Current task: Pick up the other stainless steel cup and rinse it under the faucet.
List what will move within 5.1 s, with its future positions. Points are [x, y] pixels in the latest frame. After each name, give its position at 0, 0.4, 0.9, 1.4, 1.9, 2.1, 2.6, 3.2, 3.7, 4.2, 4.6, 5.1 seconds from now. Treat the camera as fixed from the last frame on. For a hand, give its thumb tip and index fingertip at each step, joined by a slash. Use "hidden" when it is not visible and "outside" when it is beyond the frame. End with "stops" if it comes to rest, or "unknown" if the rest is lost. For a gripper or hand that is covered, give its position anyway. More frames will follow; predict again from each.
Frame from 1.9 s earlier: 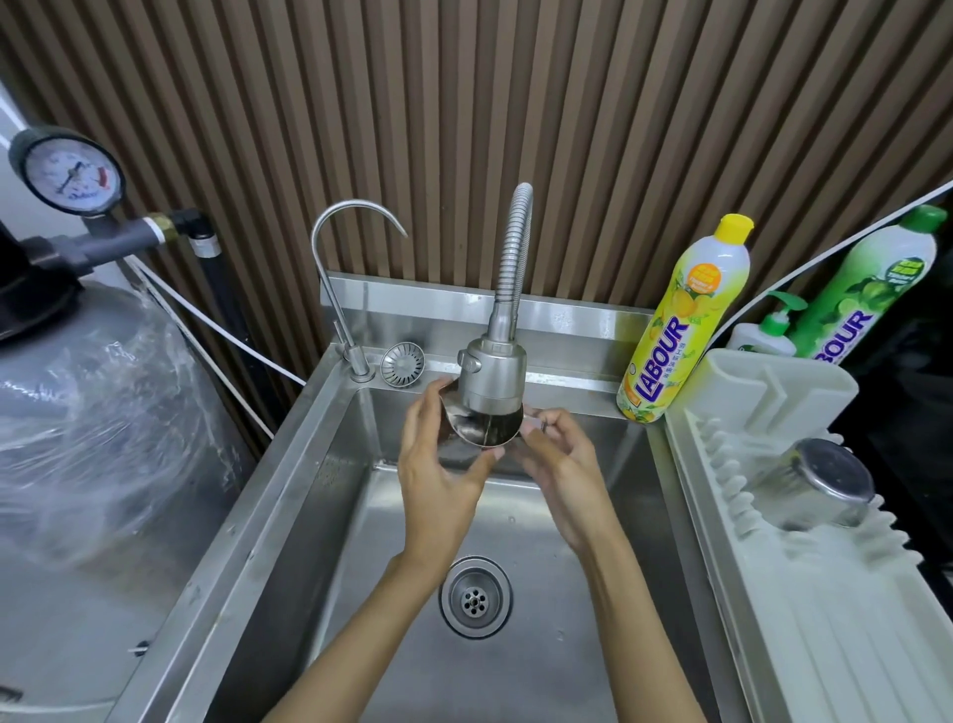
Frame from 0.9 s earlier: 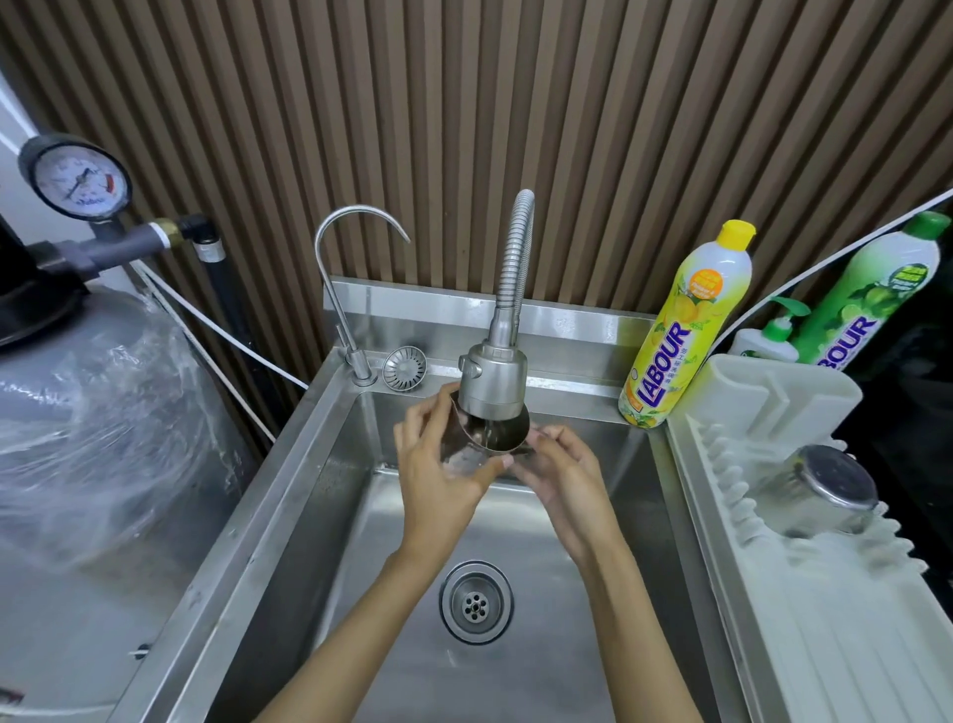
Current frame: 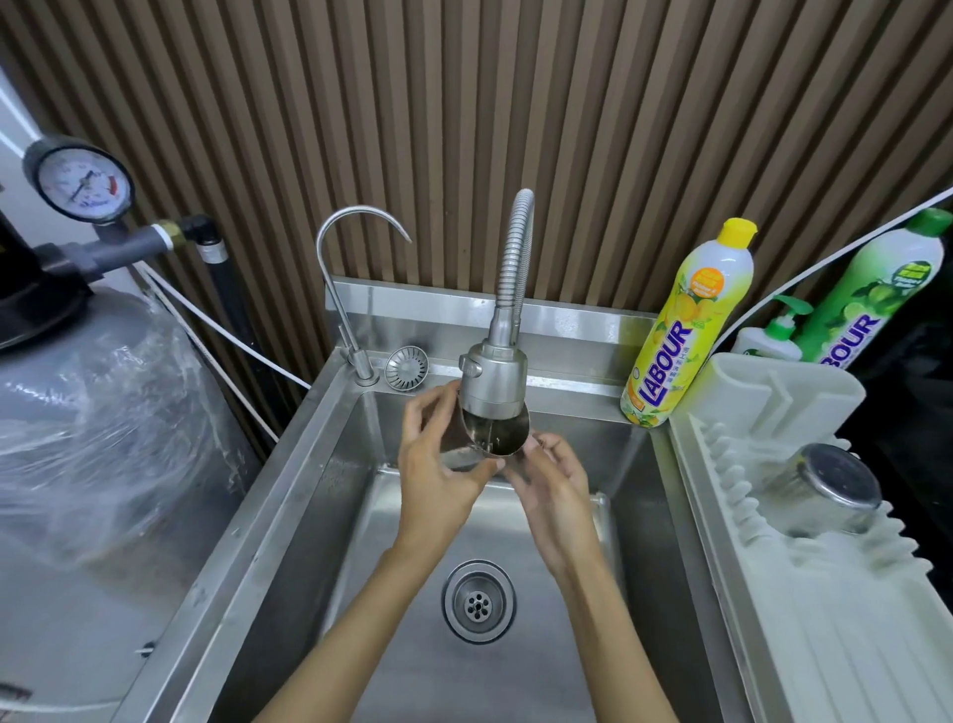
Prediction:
stainless steel cup with handle: [485, 435] [500, 478] [489, 429] [506, 478] [481, 431] [475, 453] [489, 433] [505, 477] [479, 432] [507, 473] [486, 432] [505, 485]
left hand: [508, 459]/[468, 379] [530, 462]/[495, 438] [509, 460]/[470, 380] [525, 454]/[498, 436] [509, 458]/[469, 374] [516, 454]/[456, 405] [517, 465]/[484, 413] [522, 456]/[496, 438] [511, 461]/[467, 377] [525, 448]/[501, 438] [513, 459]/[470, 379] [517, 454]/[503, 443]
right hand: [521, 440]/[529, 450] [538, 432]/[548, 451] [522, 433]/[537, 444] [538, 426]/[553, 448] [514, 436]/[526, 449] [519, 437]/[518, 453] [528, 428]/[543, 436] [534, 428]/[553, 446] [518, 442]/[529, 452] [535, 426]/[553, 443] [518, 433]/[533, 443] [531, 432]/[551, 455]

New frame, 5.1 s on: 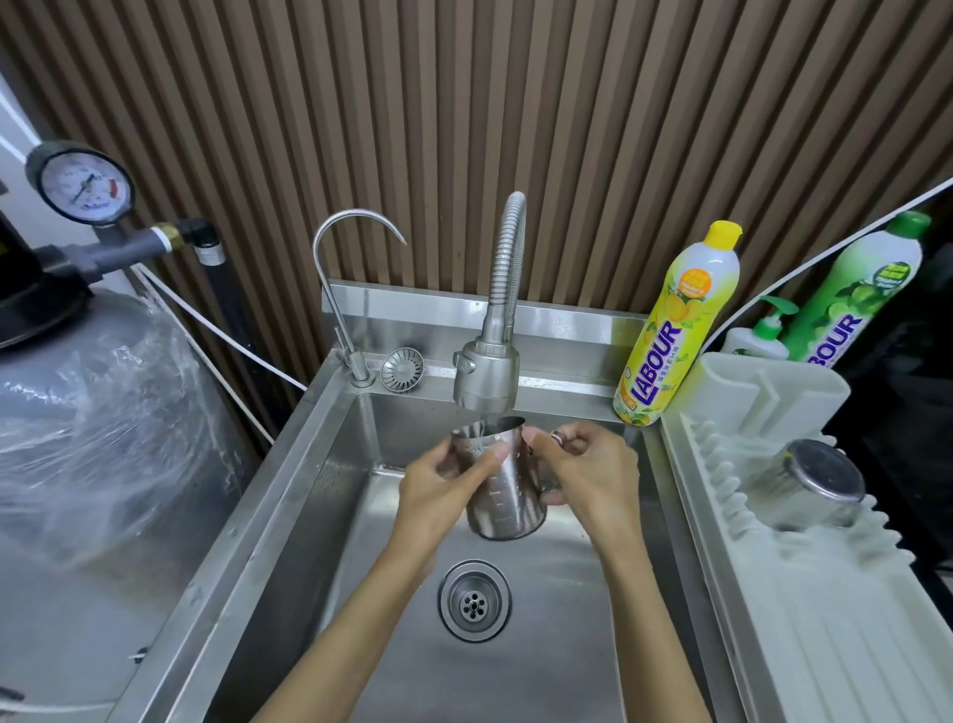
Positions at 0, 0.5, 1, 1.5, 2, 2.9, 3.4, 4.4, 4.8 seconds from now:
stainless steel cup with handle: [499, 480] [472, 429] [509, 458] [469, 437] [489, 421] [510, 444] [465, 440] [468, 449] [499, 423]
left hand: [511, 450]/[497, 439] [506, 451]/[456, 376] [527, 464]/[498, 434] [510, 440]/[455, 383] [526, 452]/[482, 395] [518, 461]/[496, 420] [515, 446]/[455, 384] [512, 439]/[459, 399] [521, 457]/[484, 407]
right hand: [524, 428]/[544, 451] [503, 433]/[512, 446] [525, 426]/[550, 446] [510, 428]/[511, 446] [528, 416]/[536, 415] [531, 416]/[547, 427] [509, 433]/[511, 450] [514, 421]/[519, 438] [536, 417]/[550, 423]

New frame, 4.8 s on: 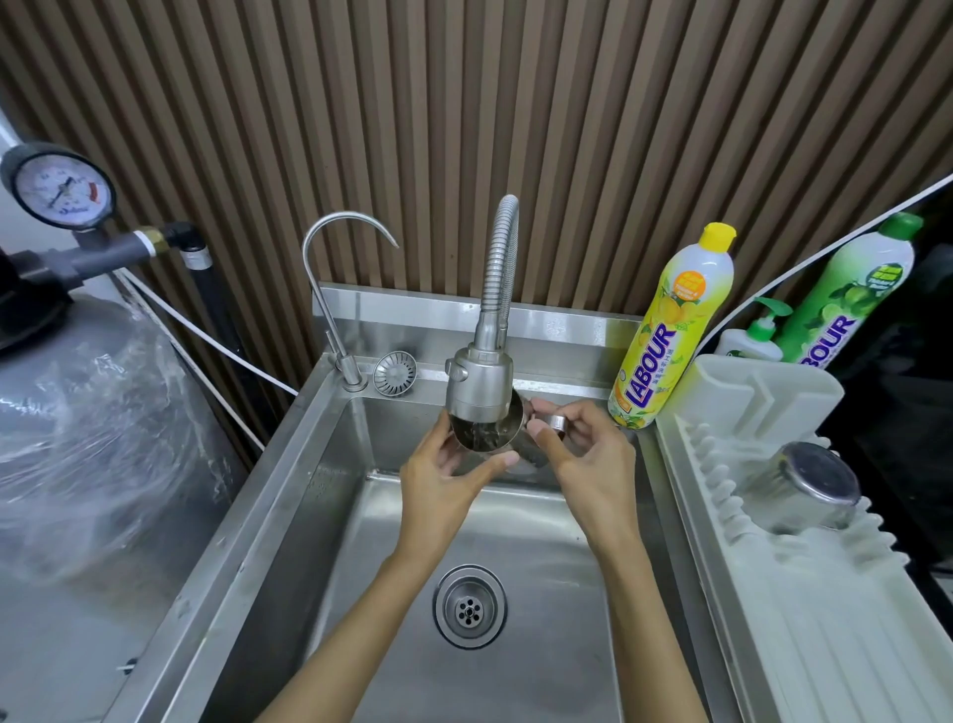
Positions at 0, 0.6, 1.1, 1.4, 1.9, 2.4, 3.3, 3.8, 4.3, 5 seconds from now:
stainless steel cup with handle: [493, 429] [466, 459] [486, 422] [460, 424] [499, 455] [477, 425] [481, 431] [460, 448] [503, 420] [479, 437]
left hand: [515, 464]/[478, 413] [516, 450]/[460, 417] [510, 456]/[468, 390] [500, 447]/[440, 367] [531, 459]/[488, 422] [500, 445]/[454, 374] [507, 463]/[475, 403] [487, 473]/[453, 430] [500, 471]/[497, 463] [507, 471]/[479, 418]
right hand: [531, 423]/[544, 430] [512, 430]/[518, 449] [525, 424]/[544, 435] [499, 430]/[506, 445] [529, 423]/[551, 438] [516, 426]/[525, 437] [520, 428]/[537, 436] [493, 439]/[504, 442] [500, 432]/[485, 411] [513, 441]/[538, 451]

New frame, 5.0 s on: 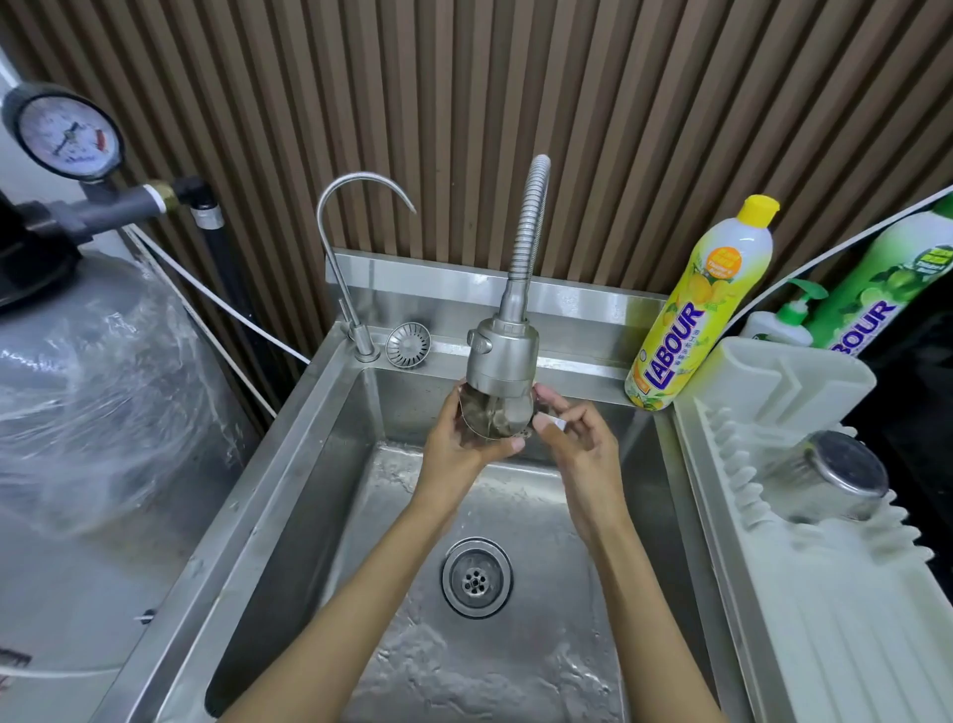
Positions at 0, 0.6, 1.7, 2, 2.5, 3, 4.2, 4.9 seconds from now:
stainless steel cup with handle: [496, 413] [489, 436] [520, 443] [492, 410] [510, 451] [484, 408] [501, 444] [482, 417]
left hand: [524, 448]/[496, 393] [531, 441]/[478, 383] [542, 456]/[510, 421] [520, 439]/[474, 361] [533, 444]/[490, 412] [515, 437]/[461, 355] [537, 442]/[490, 399] [522, 442]/[458, 355]
right hand: [531, 418]/[557, 429] [539, 403]/[549, 421] [551, 411]/[564, 421] [526, 419]/[546, 433] [545, 403]/[559, 424] [519, 417]/[528, 426] [545, 404]/[555, 422] [526, 421]/[519, 431]

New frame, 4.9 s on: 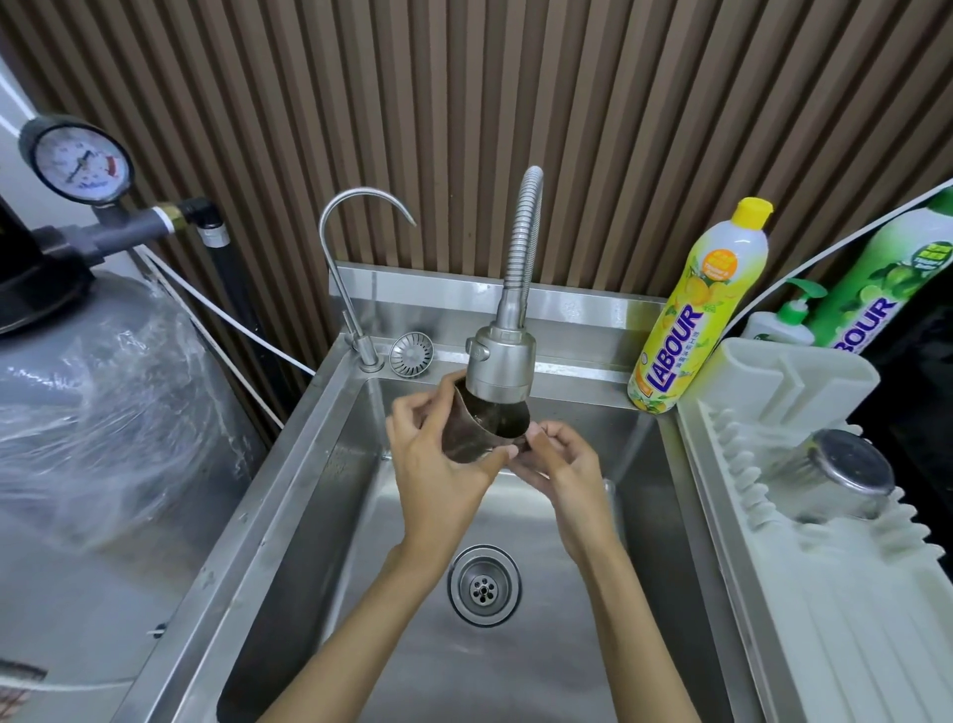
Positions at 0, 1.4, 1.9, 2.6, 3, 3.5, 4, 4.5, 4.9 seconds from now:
stainless steel cup with handle: [484, 423] [510, 415] [487, 451] [487, 422] [524, 446] [486, 424] [511, 413] [488, 455] [505, 414]
left hand: [523, 447]/[458, 363] [547, 450]/[503, 401] [531, 443]/[471, 400] [529, 444]/[470, 370] [544, 453]/[514, 418] [530, 442]/[471, 374] [539, 454]/[503, 398] [532, 448]/[481, 409] [535, 450]/[488, 390]
right hand: [527, 427]/[521, 436] [553, 411]/[565, 421] [534, 419]/[534, 437] [525, 425]/[531, 438] [552, 412]/[571, 426] [526, 426]/[529, 438] [552, 410]/[564, 413] [533, 421]/[537, 437] [547, 414]/[561, 418]

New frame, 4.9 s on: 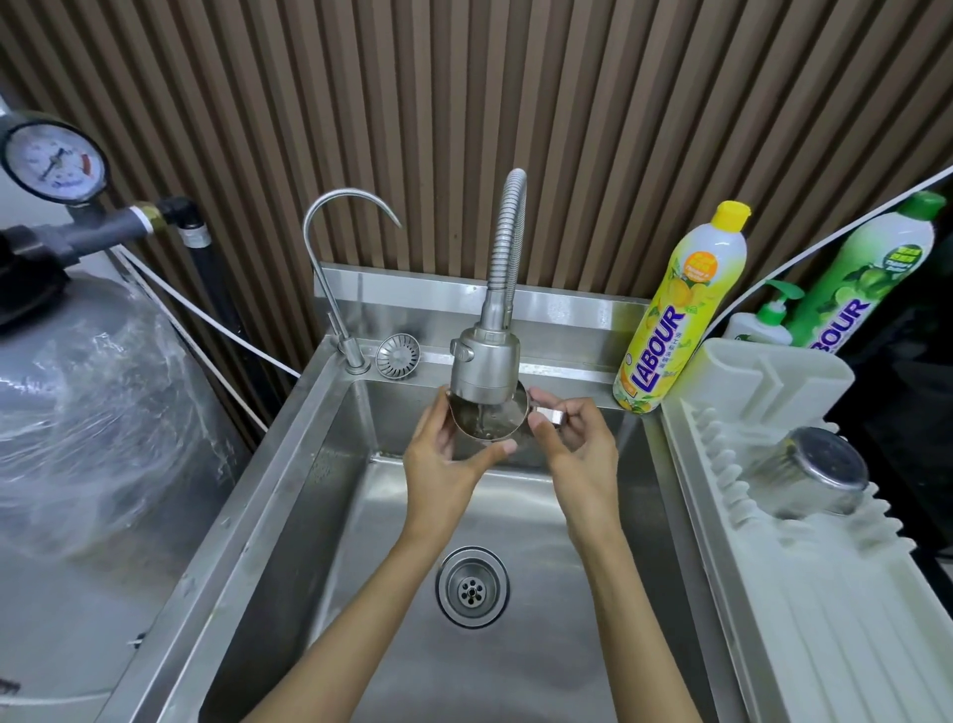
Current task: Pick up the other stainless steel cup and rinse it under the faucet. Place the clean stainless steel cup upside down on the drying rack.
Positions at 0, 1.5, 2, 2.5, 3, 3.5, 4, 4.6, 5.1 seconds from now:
stainless steel cup with handle: [490, 414] [511, 436] [466, 422] [496, 416] [476, 452] [490, 411] [510, 464] [497, 486] [509, 433]
left hand: [521, 450]/[473, 391] [532, 451]/[499, 409] [515, 443]/[450, 365] [520, 457]/[489, 403] [523, 442]/[475, 394] [512, 446]/[469, 382] [530, 426]/[512, 413] [524, 446]/[517, 466] [485, 407]/[511, 398]
right hand: [532, 414]/[545, 419] [539, 408]/[559, 423] [510, 427]/[512, 438] [540, 415]/[553, 422] [523, 421]/[523, 435] [527, 417]/[538, 421] [549, 459]/[536, 470] [501, 534]/[509, 445] [477, 465]/[529, 406]

